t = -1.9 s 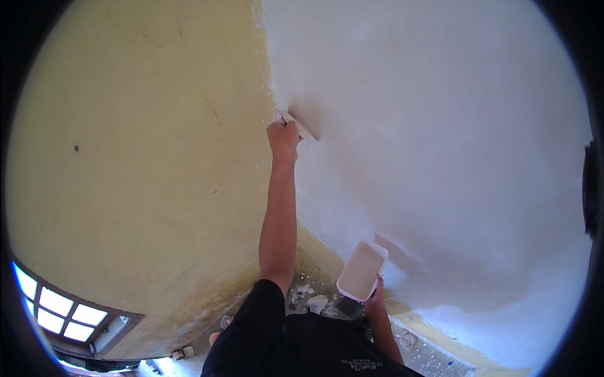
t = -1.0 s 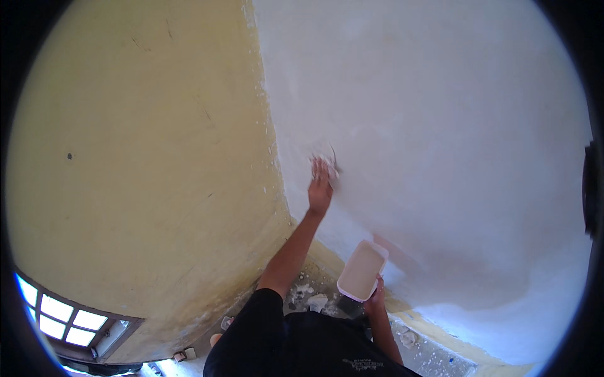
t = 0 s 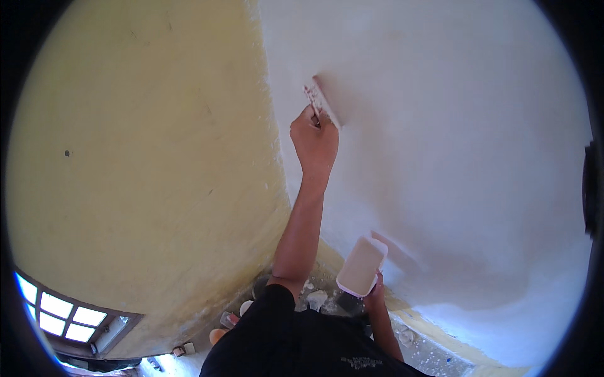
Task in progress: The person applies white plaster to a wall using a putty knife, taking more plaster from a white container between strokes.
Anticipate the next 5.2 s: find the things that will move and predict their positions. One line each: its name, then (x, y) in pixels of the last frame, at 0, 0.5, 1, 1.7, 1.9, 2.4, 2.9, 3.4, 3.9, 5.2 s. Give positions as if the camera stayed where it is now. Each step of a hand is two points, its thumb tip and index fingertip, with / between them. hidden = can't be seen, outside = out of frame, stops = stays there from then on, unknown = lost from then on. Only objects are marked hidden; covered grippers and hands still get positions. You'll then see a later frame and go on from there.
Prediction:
red plaster-covered putty knife: (321, 102) (295, 151) (286, 179) (308, 152) (350, 243) (339, 243) (338, 241) (348, 244) (341, 240) (340, 245)
white rectangular plaster container: (361, 267) (361, 267) (360, 267) (360, 264) (355, 263) (348, 262) (348, 263) (345, 263) (346, 262) (342, 259)
left hand: (320, 115)/(326, 113) (299, 168)/(295, 155) (287, 185)/(288, 184) (300, 162)/(301, 163) (342, 241)/(340, 241) (339, 257)/(338, 255) (338, 255)/(337, 251) (345, 257)/(343, 252) (340, 252)/(339, 250) (333, 256)/(333, 253)
right hand: (378, 272)/(370, 266) (378, 273)/(371, 268) (376, 273)/(369, 267) (377, 271)/(368, 265) (372, 267)/(364, 261) (360, 266)/(355, 260) (360, 267)/(355, 260) (359, 266)/(354, 259) (362, 265)/(352, 260) (358, 264)/(348, 259)

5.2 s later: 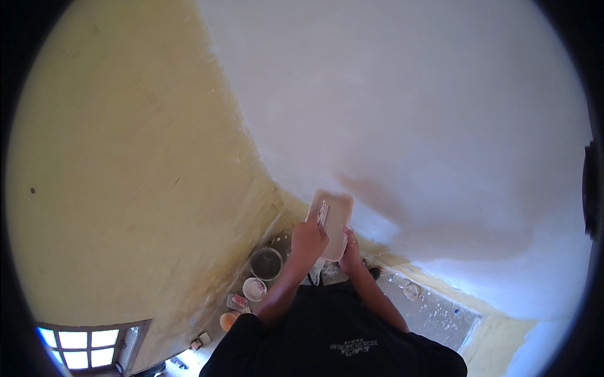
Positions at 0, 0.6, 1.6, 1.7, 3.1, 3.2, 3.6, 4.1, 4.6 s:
red plaster-covered putty knife: (324, 213) (323, 213) (259, 132) (259, 130) (234, 143) (246, 133) (269, 169) (246, 121) (347, 144)
white rectangular plaster container: (330, 225) (344, 221) (353, 232) (353, 234) (358, 247) (361, 245) (358, 242) (352, 242) (348, 245)
left hand: (318, 226)/(317, 222) (310, 221)/(314, 211) (258, 140)/(259, 142) (258, 138)/(259, 139) (244, 155)/(239, 149) (258, 151)/(250, 142) (276, 184)/(269, 174) (245, 128)/(247, 129) (341, 176)/(337, 155)
right hand: (347, 229)/(336, 224) (363, 224)/(351, 220) (369, 238)/(360, 233) (369, 238)/(360, 233) (378, 246)/(366, 243) (379, 245)/(367, 243) (376, 243)/(366, 240) (371, 241)/(358, 240) (365, 240)/(352, 240)

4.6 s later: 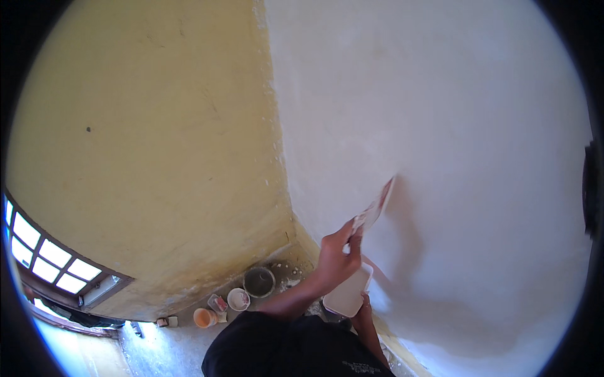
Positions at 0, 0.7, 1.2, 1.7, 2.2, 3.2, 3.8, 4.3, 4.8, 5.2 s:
red plaster-covered putty knife: (375, 207) (337, 270) (333, 273) (331, 260) (332, 180) (318, 189) (327, 164) (332, 185) (343, 176) (312, 213)
white rectangular plaster container: (347, 290) (332, 283) (342, 286) (355, 297) (347, 322) (347, 311) (353, 314) (349, 312) stops
left hand: (360, 231)/(363, 213) (332, 285)/(330, 281) (323, 272)/(326, 271) (322, 268)/(327, 261) (334, 203)/(333, 190) (314, 197)/(314, 195) (323, 174)/(322, 177) (323, 197)/(326, 196) (341, 199)/(338, 179) (307, 213)/(309, 212)
right hand: (364, 291)/(352, 287) (347, 285)/(345, 280) (360, 288)/(351, 284) (373, 302)/(364, 295) (363, 329)/(353, 322) (362, 320)/(353, 312) (367, 324)/(358, 316) (364, 321)/(354, 313) stops

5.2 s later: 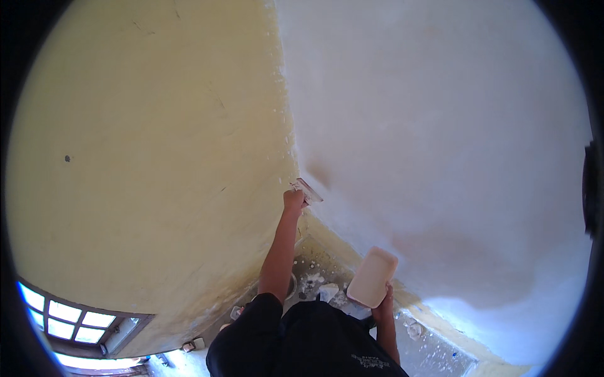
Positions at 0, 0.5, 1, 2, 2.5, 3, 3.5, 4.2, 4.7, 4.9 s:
red plaster-covered putty knife: (306, 190) (303, 147) (303, 87) (293, 119) (351, 88) (353, 215) (354, 245) (352, 250) (287, 94) (353, 113)
white rectangular plaster container: (372, 277) (373, 283) (373, 281) (372, 279) (373, 279) (366, 263) (354, 260) (368, 266) (360, 262) (358, 263)
left hand: (301, 192)/(303, 191) (300, 145)/(303, 144) (296, 95)/(301, 96) (295, 136)/(295, 133) (350, 127)/(346, 107) (342, 218)/(348, 213) (347, 262)/(346, 256) (336, 254)/(343, 244) (295, 121)/(290, 105) (354, 147)/(355, 117)
right hand: (389, 283)/(378, 278) (391, 288)/(379, 283) (391, 288)/(379, 282) (388, 284)/(377, 278) (385, 287)/(380, 280) (377, 273)/(374, 264) (369, 268)/(367, 257) (387, 274)/(380, 265) (381, 268)/(370, 261) (378, 268)/(366, 261)

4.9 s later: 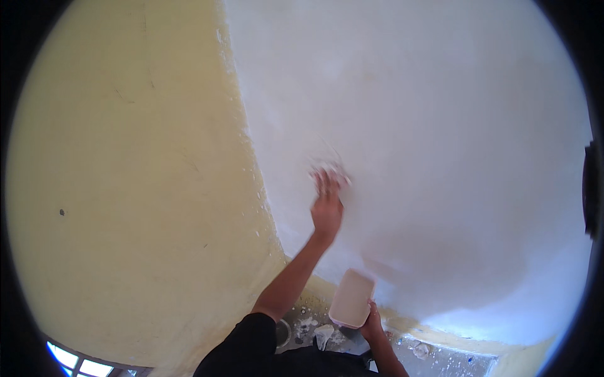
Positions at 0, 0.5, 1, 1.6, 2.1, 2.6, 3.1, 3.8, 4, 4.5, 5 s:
red plaster-covered putty knife: (328, 168) (258, 175) (332, 159) (264, 129) (303, 173) (249, 126) (380, 148) (360, 153) (372, 205) (253, 139) (387, 205)
white rectangular plaster container: (351, 299) (354, 300) (356, 301) (358, 302) (360, 300) (359, 304) (369, 303) (377, 306) (383, 308) (396, 315) (410, 308)
left hand: (332, 198)/(331, 172) (261, 188)/(261, 189) (334, 192)/(334, 171) (265, 154)/(261, 141) (301, 201)/(298, 185) (257, 142)/(253, 132) (377, 188)/(382, 158) (358, 187)/(363, 160) (358, 238)/(367, 220) (259, 151)/(258, 150) (380, 229)/(377, 216)
right hand: (370, 299)/(358, 296) (368, 303)/(362, 297) (370, 305)/(365, 301) (377, 304)/(366, 301) (377, 304)/(369, 301) (377, 306)/(366, 303) (387, 306)/(377, 303) (394, 308)/(382, 304) (401, 307)/(388, 305) (408, 304)/(391, 305) (428, 298)/(408, 301)

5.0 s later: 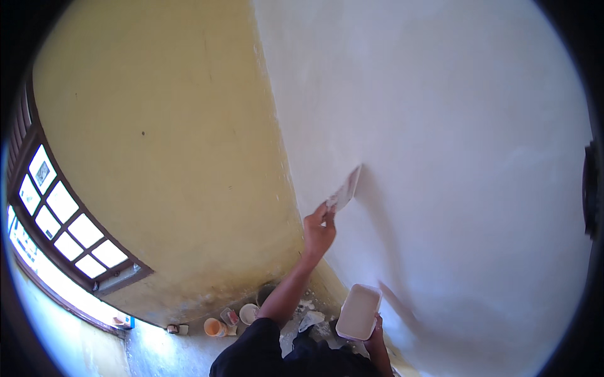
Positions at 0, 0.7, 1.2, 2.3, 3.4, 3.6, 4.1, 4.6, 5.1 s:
red plaster-covered putty knife: (344, 191) (316, 199) (304, 159) (345, 295) (320, 281) (307, 265) (301, 205) (300, 233) (301, 204)
white rectangular plaster container: (359, 312) (366, 313) (356, 315) (346, 307) (342, 290) (345, 292) (350, 309) (335, 293) (340, 296)
left hand: (332, 208)/(332, 196) (315, 215)/(315, 211) (302, 157)/(301, 161) (342, 310)/(340, 307) (306, 287)/(313, 278) (297, 273)/(302, 268) (304, 215)/(302, 210) (301, 236)/(302, 238) (302, 210)/(305, 212)
right hand: (378, 312)/(362, 306) (383, 312)/(367, 307) (374, 315)/(361, 310) (361, 310)/(357, 306) (359, 291)/(351, 290) (362, 294)/(357, 291) (360, 314)/(356, 311) (338, 299)/(336, 298) (352, 302)/(347, 298)

